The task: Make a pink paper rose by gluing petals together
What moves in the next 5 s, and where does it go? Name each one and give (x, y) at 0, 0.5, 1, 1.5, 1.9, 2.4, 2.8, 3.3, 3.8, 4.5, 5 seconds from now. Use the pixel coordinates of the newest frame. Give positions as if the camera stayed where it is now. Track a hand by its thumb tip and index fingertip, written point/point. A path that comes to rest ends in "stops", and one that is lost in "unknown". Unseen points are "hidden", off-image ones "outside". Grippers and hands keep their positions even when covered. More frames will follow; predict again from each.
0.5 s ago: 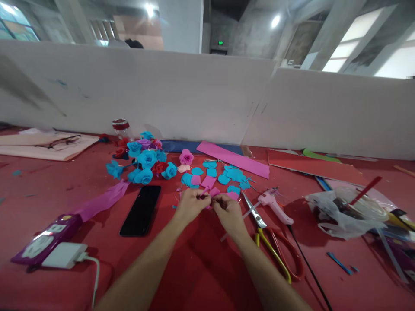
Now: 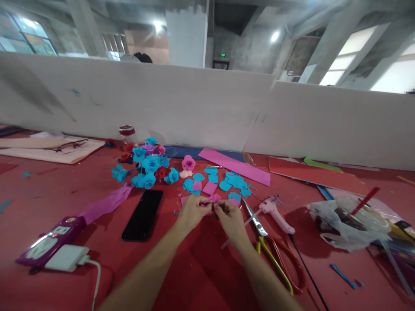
left hand: (210, 206)/(207, 213) (202, 192)/(201, 194) (213, 200)/(213, 201) (214, 201)/(214, 200) (215, 201)/(216, 200) (215, 201)/(215, 201) (214, 201)/(215, 203) (199, 196)/(199, 195) (223, 210)/(216, 206) (219, 205)/(222, 204) (216, 200)/(217, 197)
right hand: (214, 204)/(213, 209) (219, 204)/(218, 206) (219, 198)/(218, 203) (221, 200)/(221, 197) (218, 204)/(214, 198) (219, 202)/(214, 200) (218, 203)/(213, 201) (220, 202)/(219, 195) (222, 199)/(222, 200) (219, 202)/(218, 198) (217, 204)/(218, 204)

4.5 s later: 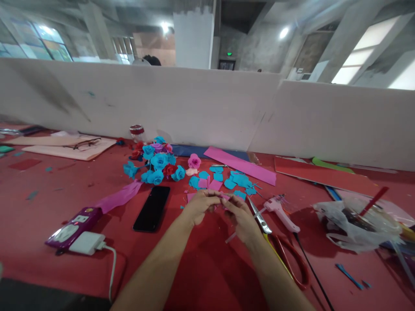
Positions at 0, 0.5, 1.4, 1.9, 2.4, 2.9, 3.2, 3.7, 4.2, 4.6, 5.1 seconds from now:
pink hot glue gun: (277, 208) (277, 208) (277, 208) (277, 208) (277, 208) (277, 208) (276, 208) (306, 218) (239, 244) stops
pink paper petal (rose core): (224, 199) (220, 197) (224, 197) (236, 190) (234, 189) (221, 197) (219, 205) (216, 229) stops
left hand: (224, 201)/(227, 200) (220, 197)/(222, 194) (226, 197)/(225, 195) (226, 194)/(226, 192) (231, 197)/(228, 191) (228, 198)/(222, 197) (225, 201)/(220, 201) (216, 225)/(215, 224) (214, 227)/(213, 228) stops
right hand: (224, 198)/(223, 194) (222, 200)/(223, 201) (226, 200)/(224, 198) (237, 194)/(241, 194) (235, 195)/(238, 196) (245, 204)/(242, 200) (282, 221)/(283, 209) (300, 225)/(293, 224) (236, 253)/(234, 258) (235, 255)/(236, 263) (234, 252)/(239, 265)

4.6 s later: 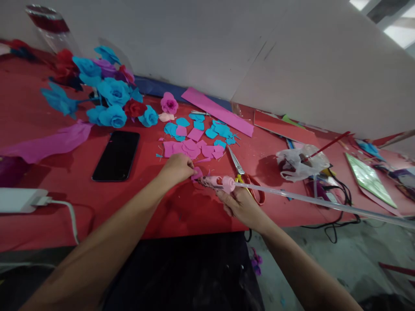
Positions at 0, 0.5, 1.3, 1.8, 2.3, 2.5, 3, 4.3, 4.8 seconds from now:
pink hot glue gun: (221, 184) (220, 182) (229, 181) (229, 181) (251, 157) (250, 151) (260, 150) stops
pink paper petal (rose core): (197, 175) (197, 174) (197, 175) (197, 175) (191, 159) (196, 152) (197, 144) (215, 138) (214, 138)
left hand: (195, 172)/(193, 175) (195, 174)/(193, 174) (194, 174)/(195, 173) (194, 174)/(194, 174) (191, 156)/(188, 157) (196, 150)/(192, 150) (200, 134)/(198, 136) (207, 144)/(207, 144) (207, 143)/(207, 143)
right hand: (218, 191)/(217, 197) (216, 190)/(219, 198) (224, 186)/(233, 202) (224, 187)/(234, 202) (252, 163)/(251, 162) (251, 154)/(250, 150) (223, 131)/(217, 132) (225, 131)/(222, 135) (225, 131)/(222, 136)

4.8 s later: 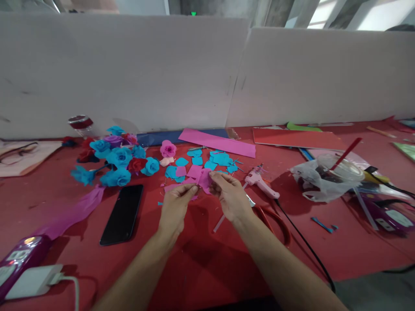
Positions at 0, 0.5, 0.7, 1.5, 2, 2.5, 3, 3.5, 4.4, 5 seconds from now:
pink paper petal (rose core): (204, 180) (204, 180) (204, 179) (195, 173) (202, 183) (202, 183) (200, 185) (201, 185) (194, 177) (190, 178)
left hand: (199, 186)/(200, 185) (199, 187)/(199, 182) (199, 186)/(200, 183) (192, 183)/(190, 180) (199, 187)/(198, 183) (200, 188)/(201, 186) (197, 186)/(198, 186) (199, 189)/(201, 189) (192, 183)/(192, 183) (192, 185)/(188, 189)
right hand: (211, 173)/(210, 176) (211, 173)/(211, 177) (211, 173)/(211, 176) (202, 186)/(198, 181) (207, 180)/(205, 183) (207, 180)/(206, 187) (203, 183)/(202, 186) (204, 182)/(203, 186) (193, 194)/(189, 193) (191, 195)/(185, 193)

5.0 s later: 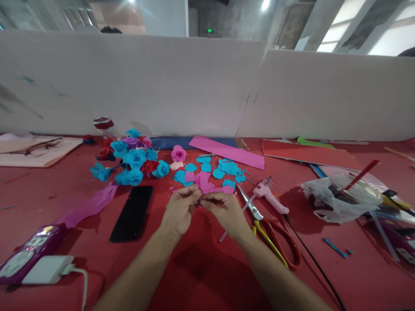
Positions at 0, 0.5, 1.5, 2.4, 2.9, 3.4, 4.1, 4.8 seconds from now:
pink paper petal (rose core): (202, 184) (202, 184) (200, 192) (201, 191) (201, 192) (204, 187) (202, 188) (173, 169)
left hand: (204, 192)/(199, 195) (204, 192)/(199, 194) (205, 195)/(198, 194) (205, 195)/(205, 192) (206, 199)/(201, 199) (205, 194)/(206, 189) (206, 196)/(207, 193) (181, 177)/(177, 178)
right hand: (201, 201)/(196, 199) (201, 201)/(196, 198) (201, 202)/(194, 198) (204, 201)/(195, 199) (201, 202)/(192, 200) (203, 199)/(197, 199) (205, 197)/(196, 194) (238, 179)/(233, 174)

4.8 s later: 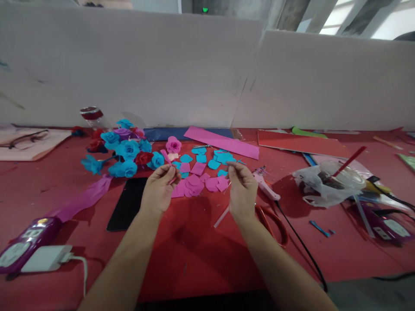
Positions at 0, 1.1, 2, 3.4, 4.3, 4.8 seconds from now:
pink paper petal (rose core): (167, 159) hidden (172, 167) (180, 171) hidden hidden
right hand: (232, 168)/(227, 163) (204, 178)/(200, 179) (204, 178)/(201, 180) (200, 183)/(199, 182) (239, 184)/(237, 174) (269, 189)/(270, 181)

